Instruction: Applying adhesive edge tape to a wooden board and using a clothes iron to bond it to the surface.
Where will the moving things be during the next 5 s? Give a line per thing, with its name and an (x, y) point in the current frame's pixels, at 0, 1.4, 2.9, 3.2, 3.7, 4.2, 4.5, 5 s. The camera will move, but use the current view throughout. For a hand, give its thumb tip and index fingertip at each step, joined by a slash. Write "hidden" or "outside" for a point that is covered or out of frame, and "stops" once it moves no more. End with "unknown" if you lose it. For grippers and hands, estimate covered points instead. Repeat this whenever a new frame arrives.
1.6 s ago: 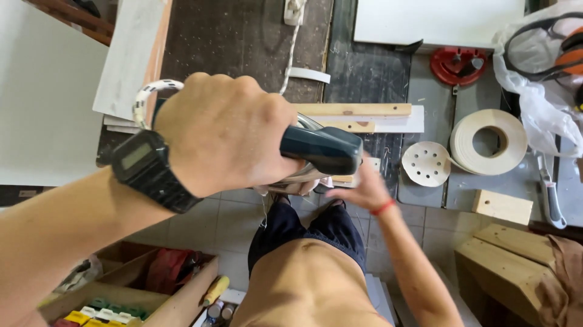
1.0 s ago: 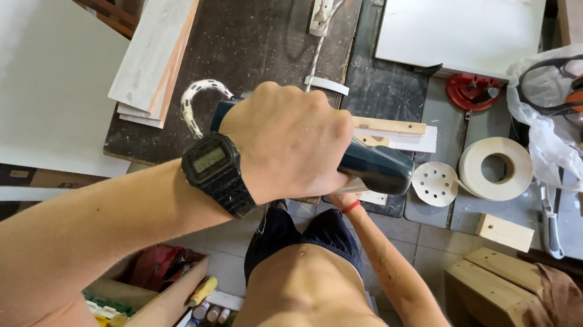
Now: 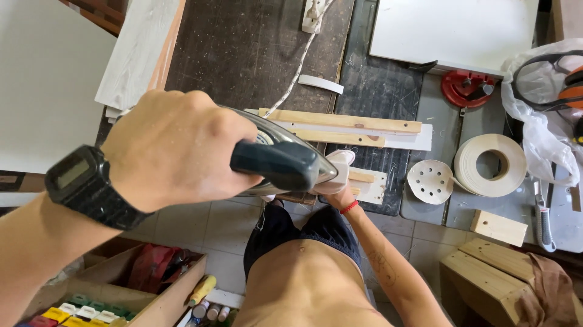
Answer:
dark teal clothes iron: (241, 154) (280, 155) (352, 159) (334, 152) (284, 155) (243, 153) (258, 151) (294, 153)
left hand: (253, 162)/(218, 168) (296, 172)/(266, 157) (382, 169)/(365, 151) (365, 162)/(340, 150) (311, 157)/(275, 147) (263, 155)/(231, 140) (277, 160)/(245, 141) (311, 163)/(280, 146)
right hand: (319, 200)/(329, 164) (326, 196)/(337, 164) (317, 192)/(323, 162) (318, 194)/(324, 165) (320, 194)/(328, 167) (313, 188)/(321, 161) (313, 185)/(322, 160) (312, 183)/(319, 167)

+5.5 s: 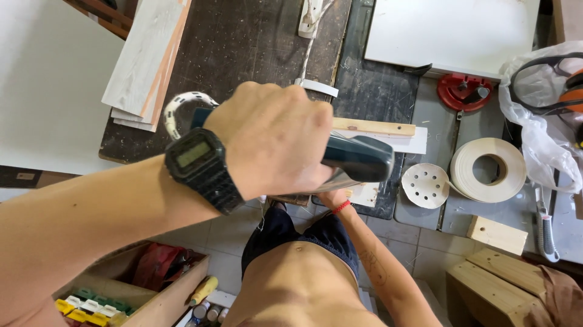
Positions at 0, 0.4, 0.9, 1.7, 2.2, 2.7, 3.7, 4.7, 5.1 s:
dark teal clothes iron: (301, 153) (313, 156) (288, 152) (232, 147) (260, 147) (301, 150) (285, 147) (243, 144) (269, 147)
left hand: (325, 158)/(290, 152) (336, 167)/(308, 153) (315, 159)/(278, 150) (244, 157)/(206, 148) (280, 160)/(241, 151) (330, 161)/(291, 156) (305, 154)/(281, 145) (264, 155)/(228, 141) (292, 157)/(254, 145)

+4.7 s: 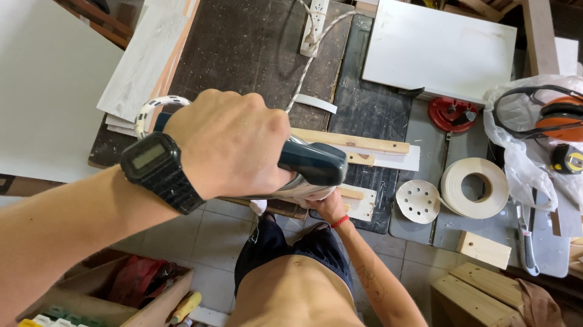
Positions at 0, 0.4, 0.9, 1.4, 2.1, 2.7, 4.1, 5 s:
dark teal clothes iron: (262, 156) (289, 161) (334, 156) (326, 155) (257, 149) (236, 153) (337, 175) (253, 162)
left hand: (282, 168)/(248, 153) (309, 171)/(275, 158) (359, 161)/(332, 161) (345, 160)/(329, 153) (282, 150)/(251, 149) (255, 162)/(218, 151) (361, 184)/(338, 171) (279, 166)/(238, 160)

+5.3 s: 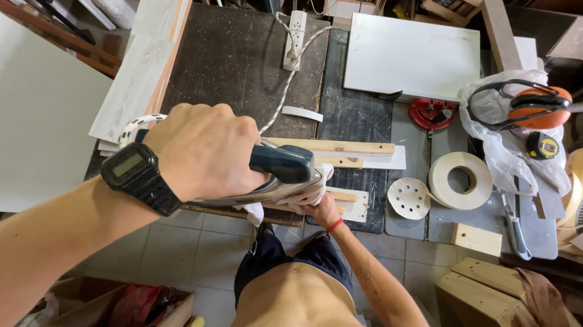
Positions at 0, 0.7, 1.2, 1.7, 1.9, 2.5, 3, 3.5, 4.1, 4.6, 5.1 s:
dark teal clothes iron: (240, 163) (274, 166) (319, 163) (323, 162) (307, 164) (245, 160) (236, 158) (271, 164) (323, 172) (330, 172) (301, 162)
left hand: (260, 172)/(223, 161) (296, 173)/(264, 169) (349, 169)/(321, 166) (345, 168)/(324, 158) (330, 169)/(310, 161) (267, 161)/(233, 158) (262, 164)/(224, 158) (292, 168)/(254, 160) (350, 175)/(320, 159) (357, 178)/(328, 169) (329, 165)/(302, 157)
right hand: (302, 203)/(308, 192) (298, 203)/(304, 187) (295, 206)/(302, 191) (295, 205)/(302, 189) (297, 205)/(305, 189) (298, 202)/(307, 192) (298, 202)/(308, 196) (298, 202)/(304, 194) (294, 203)/(302, 184) (293, 201)/(304, 179) (298, 203)/(305, 187)

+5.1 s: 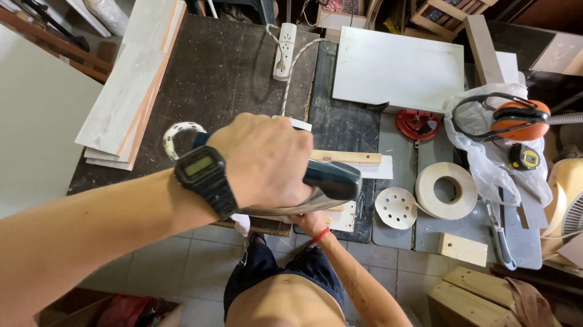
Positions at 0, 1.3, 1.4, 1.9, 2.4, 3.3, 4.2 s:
dark teal clothes iron: (282, 175) (254, 175) (259, 176) (280, 172) (315, 168) (216, 156) (255, 167)
left hand: (310, 179)/(283, 171) (270, 182)/(235, 175) (276, 183)/(242, 177) (315, 175)/(274, 175) (334, 175)/(321, 163) (241, 156)/(224, 146) (276, 169)/(252, 160)
right hand: (288, 212)/(295, 197) (288, 211)/(292, 202) (287, 211)/(291, 199) (288, 217)/(292, 203) (280, 216)/(284, 205) (288, 215)/(296, 199) (285, 211)/(291, 198)

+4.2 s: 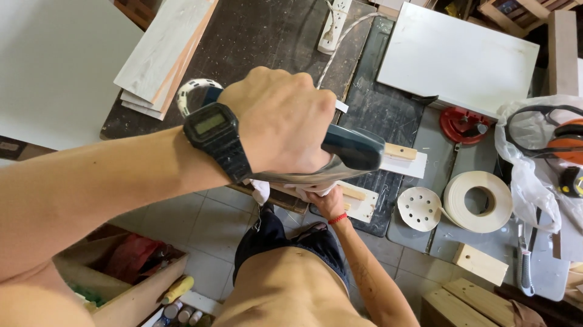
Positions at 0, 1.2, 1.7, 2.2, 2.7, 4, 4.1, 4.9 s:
dark teal clothes iron: (301, 139) (310, 141) (235, 121) (265, 137) (323, 157) (262, 132) (236, 122) (229, 52)
left hand: (323, 145)/(299, 131) (330, 136)/(315, 131) (262, 128)/(237, 107) (287, 143)/(266, 127) (341, 162)/(323, 150) (296, 140)/(272, 132) (270, 127)/(245, 125) (224, 59)/(217, 69)
right hand: (306, 190)/(315, 178) (307, 190)/(314, 178) (310, 194)/(314, 186) (307, 192)/(317, 180) (305, 193)/(322, 172) (309, 193)/(321, 177) (310, 194)/(319, 182) (290, 182)/(288, 172)

